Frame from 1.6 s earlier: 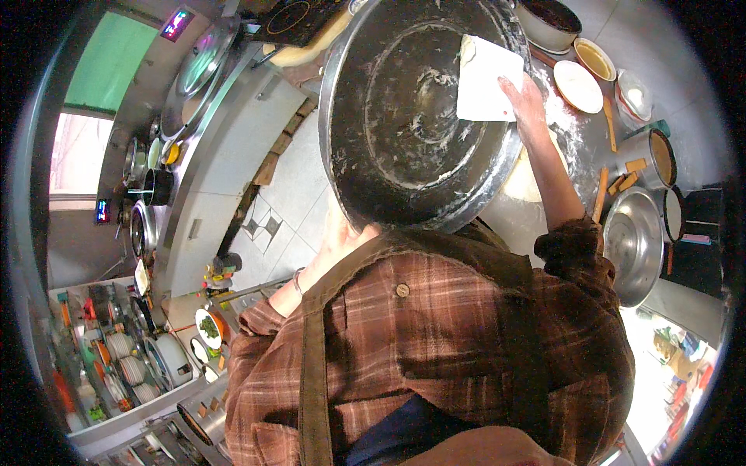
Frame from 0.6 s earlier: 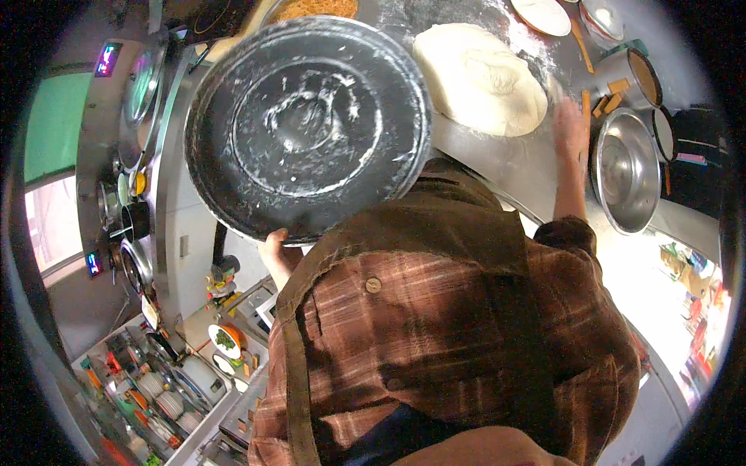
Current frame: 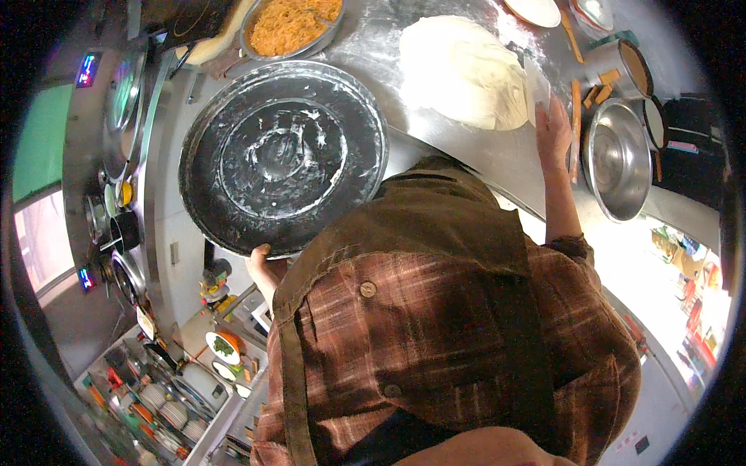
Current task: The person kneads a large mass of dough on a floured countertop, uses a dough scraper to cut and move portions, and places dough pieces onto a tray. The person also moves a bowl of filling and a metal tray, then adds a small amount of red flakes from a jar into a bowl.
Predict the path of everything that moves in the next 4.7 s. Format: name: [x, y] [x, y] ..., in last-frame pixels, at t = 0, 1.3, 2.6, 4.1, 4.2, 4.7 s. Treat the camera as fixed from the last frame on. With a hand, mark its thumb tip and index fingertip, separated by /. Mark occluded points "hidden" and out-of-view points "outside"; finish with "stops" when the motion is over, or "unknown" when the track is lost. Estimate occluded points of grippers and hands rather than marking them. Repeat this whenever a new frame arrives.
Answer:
white plastic dough scraper: [537, 91] [522, 102] [505, 144] [538, 121] [546, 120] [551, 98]
right hand: [538, 107]/[543, 87] [529, 106]/[531, 99] [505, 164]/[507, 149] [547, 126]/[546, 122] [555, 127]/[554, 123] [556, 102]/[557, 99]

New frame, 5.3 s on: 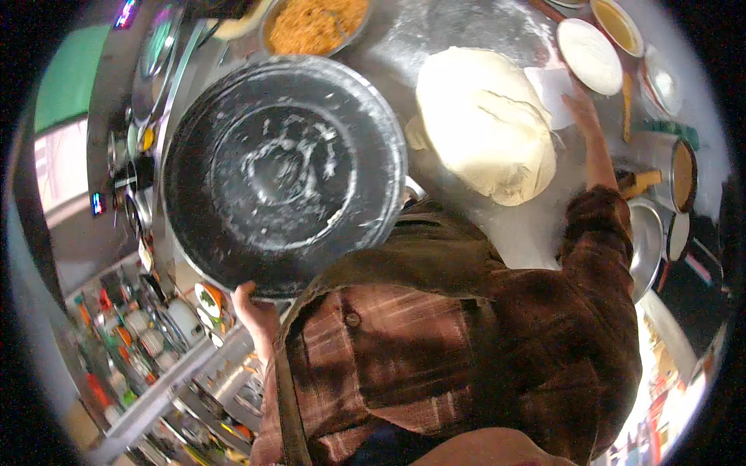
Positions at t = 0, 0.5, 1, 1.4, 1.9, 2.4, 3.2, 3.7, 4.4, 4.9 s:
large black metal basin: [284, 175] [296, 182] [317, 204] [322, 202] [331, 189] [337, 188] [335, 188] [330, 193] [330, 191] [330, 187]
white plastic dough scraper: [551, 96] [537, 109] [427, 170] [426, 168] [412, 144] [402, 137] [393, 136] [365, 172] [421, 126] [371, 120]
left hand: [253, 287]/[249, 276] [268, 284]/[258, 261] [309, 272]/[302, 248] [324, 257]/[313, 238] [337, 260]/[325, 238] [339, 261]/[331, 248] [339, 267]/[328, 248] [332, 269]/[326, 252] [336, 267]/[327, 250] [339, 266]/[325, 247]
right hand: [567, 96]/[572, 85] [541, 114]/[545, 95] [434, 162]/[437, 144] [426, 162]/[430, 144] [410, 140]/[415, 113] [401, 132]/[406, 108] [390, 134]/[394, 110] [370, 166]/[375, 145] [422, 123]/[431, 105] [368, 114]/[372, 92]

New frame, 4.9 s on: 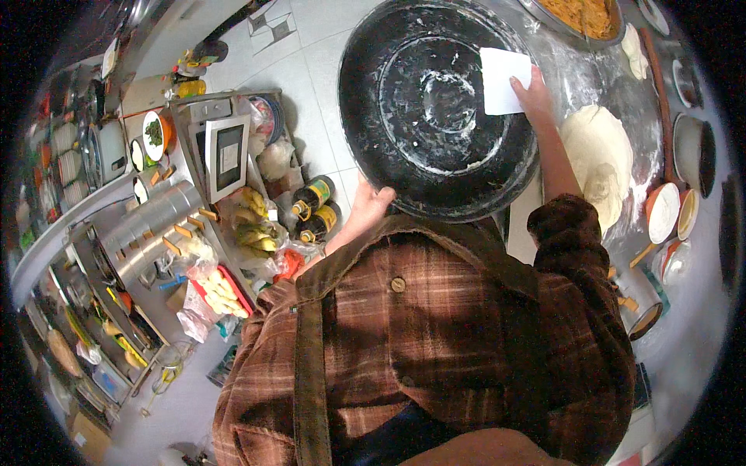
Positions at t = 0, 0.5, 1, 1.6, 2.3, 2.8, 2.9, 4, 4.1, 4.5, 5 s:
large black metal basin: [443, 107] [439, 109] [444, 109] [444, 109] [450, 121] [466, 135] [458, 136] [284, 395] [283, 389] [282, 415] [267, 379]
white plastic dough scraper: [506, 82] [484, 81] [506, 114] [464, 103] [498, 127] [464, 104] [479, 103] [323, 246] [307, 252] [299, 303] [235, 313]
left hand: [390, 193]/[379, 157] [390, 191]/[379, 155] [390, 185]/[380, 149] [392, 184]/[387, 153] [395, 186]/[386, 157] [408, 194]/[394, 164] [400, 199]/[384, 170] [346, 352]/[322, 340] [348, 347]/[326, 336] [352, 359]/[329, 353] [321, 373]/[321, 367]
right hand: [512, 78]/[528, 65] [493, 74]/[501, 52] [514, 108]/[521, 89] [477, 92]/[479, 69] [505, 124]/[516, 110] [473, 99]/[478, 82] [491, 101]/[492, 83] [320, 248]/[317, 232] [309, 253]/[304, 239] [293, 302]/[285, 291] [231, 314]/[230, 308]

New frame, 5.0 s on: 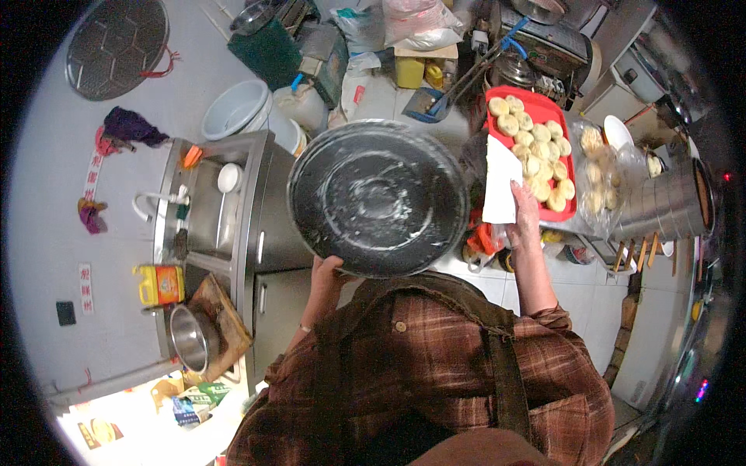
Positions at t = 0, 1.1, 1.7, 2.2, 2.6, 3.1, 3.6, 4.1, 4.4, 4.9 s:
large black metal basin: [378, 198] [437, 8] outside outside outside stops
white plastic dough scraper: [502, 181] [530, 112] [530, 152] [500, 126] [494, 123] [493, 137] [464, 246] [424, 350] [459, 414] [515, 453]
left hand: [337, 259]/[334, 248] [386, 21]/[386, 23] outside outside outside outside [501, 133]/[501, 150] [438, 337]/[432, 338] [471, 412]/[465, 412] [520, 452]/[516, 450]
right hand: [513, 185]/[507, 173] [535, 116]/[534, 117] [530, 152]/[534, 160] [494, 123]/[499, 135] [484, 118]/[487, 131] [480, 133]/[479, 144] [440, 245]/[434, 249] [405, 343]/[411, 351] [440, 407]/[444, 409] outside/[472, 465]

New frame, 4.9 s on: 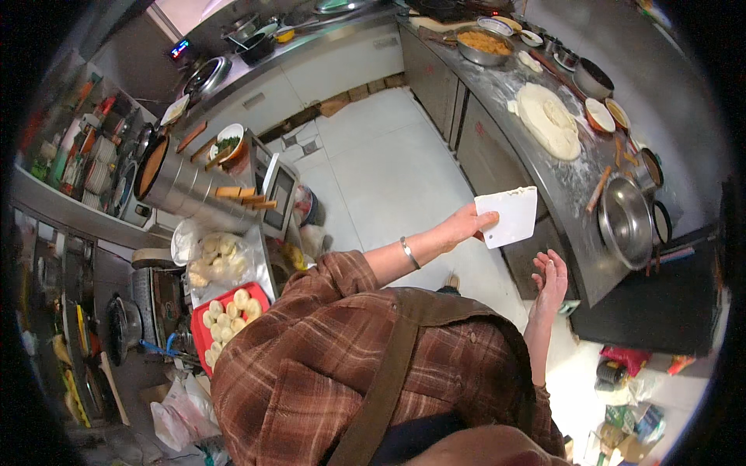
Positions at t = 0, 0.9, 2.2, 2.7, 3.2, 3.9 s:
white plastic dough scraper: [507, 217] [522, 105] [519, 107] [530, 97] [537, 100] [542, 99]
left hand: [500, 216]/[504, 214] [518, 101]/[521, 106] [520, 106]/[528, 102] [530, 90]/[531, 96] [539, 95]/[540, 101] [543, 93]/[544, 99]
right hand: [551, 261]/[550, 252] [505, 114]/[518, 91] [543, 141]/[551, 136] [531, 108]/[543, 98] [534, 110]/[551, 107] [542, 104]/[559, 103]

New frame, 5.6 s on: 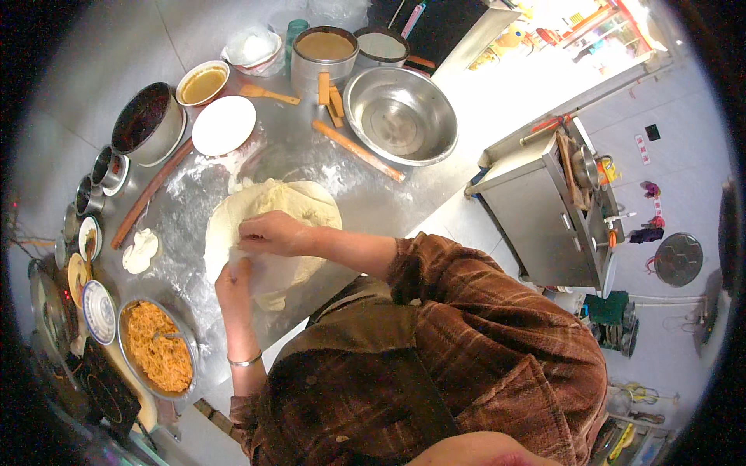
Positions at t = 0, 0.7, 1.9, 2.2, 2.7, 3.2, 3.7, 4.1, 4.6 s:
white plastic dough scraper: [263, 270] [239, 272] [252, 276] [256, 277] [254, 273] [209, 291] [208, 283] [223, 285] [226, 300]
left hand: [242, 260]/[246, 258] [215, 271]/[219, 266] [230, 275]/[235, 272] [237, 269]/[243, 267] [222, 270]/[227, 264] [186, 301]/[188, 295] [187, 292]/[189, 289] [198, 293]/[201, 288] [204, 308]/[208, 302]
right hand: [246, 247]/[252, 242] [279, 206]/[277, 192] [261, 237]/[259, 235] [256, 256]/[259, 253] [281, 241]/[289, 244] [311, 218]/[304, 192] [320, 205]/[317, 203] [287, 205]/[292, 200] [259, 180]/[252, 169]

